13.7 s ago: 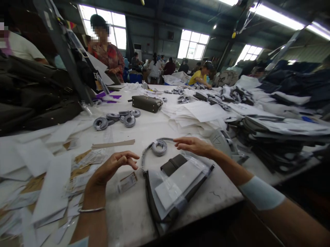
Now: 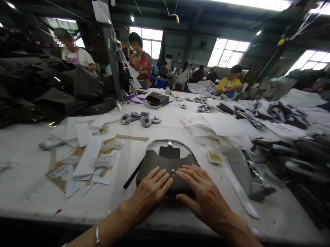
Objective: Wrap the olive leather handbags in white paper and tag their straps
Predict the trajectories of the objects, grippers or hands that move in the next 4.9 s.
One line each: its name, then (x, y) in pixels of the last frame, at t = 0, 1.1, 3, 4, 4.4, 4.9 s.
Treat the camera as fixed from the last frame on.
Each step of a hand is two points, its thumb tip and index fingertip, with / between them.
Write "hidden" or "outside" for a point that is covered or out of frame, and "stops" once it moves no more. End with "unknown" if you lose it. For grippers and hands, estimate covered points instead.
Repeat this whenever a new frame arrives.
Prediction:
white wrapping paper sheet: hidden hidden (211, 126) (167, 162) (164, 159) (178, 163)
second white wrapping paper sheet: hidden hidden hidden (169, 163) (166, 161) (170, 144)
left hand: (166, 188)/(171, 178) (174, 193)/(172, 173) unknown
right hand: (181, 193)/(175, 175) (170, 186)/(170, 166) (226, 125)/(223, 124) (189, 175)/(194, 185) (189, 175)/(188, 177) unknown

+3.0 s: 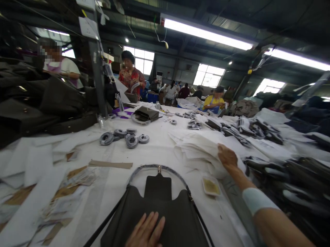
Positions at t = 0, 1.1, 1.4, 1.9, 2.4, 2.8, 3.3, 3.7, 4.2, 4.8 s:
white wrapping paper sheet: (204, 148) (155, 207) (151, 202) (169, 207) (163, 195) (164, 199) (166, 212) (164, 220) (159, 218) (161, 219)
second white wrapping paper sheet: hidden (157, 209) (153, 204) (159, 178) (164, 156) stops
right hand: (218, 148)/(216, 146) (183, 229)/(191, 246) (185, 229)/(183, 231) unknown

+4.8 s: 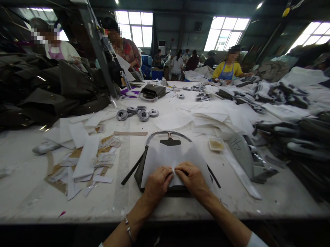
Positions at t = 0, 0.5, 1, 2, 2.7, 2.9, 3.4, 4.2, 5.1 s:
white wrapping paper sheet: (174, 162) (173, 162) (173, 161) (174, 164) (174, 167) (174, 168) (176, 171) stops
left hand: (171, 174)/(174, 173) (171, 175)/(173, 176) (169, 174)/(170, 177) (172, 176)/(173, 172) (169, 158)/(171, 158) (168, 159)/(171, 159) (166, 156)/(167, 158) (167, 152)/(164, 155) (164, 152)/(164, 154)
right hand: (179, 170)/(176, 171) (175, 173)/(175, 174) (174, 173)/(172, 174) (166, 158)/(165, 158) (175, 158)/(173, 159) unknown

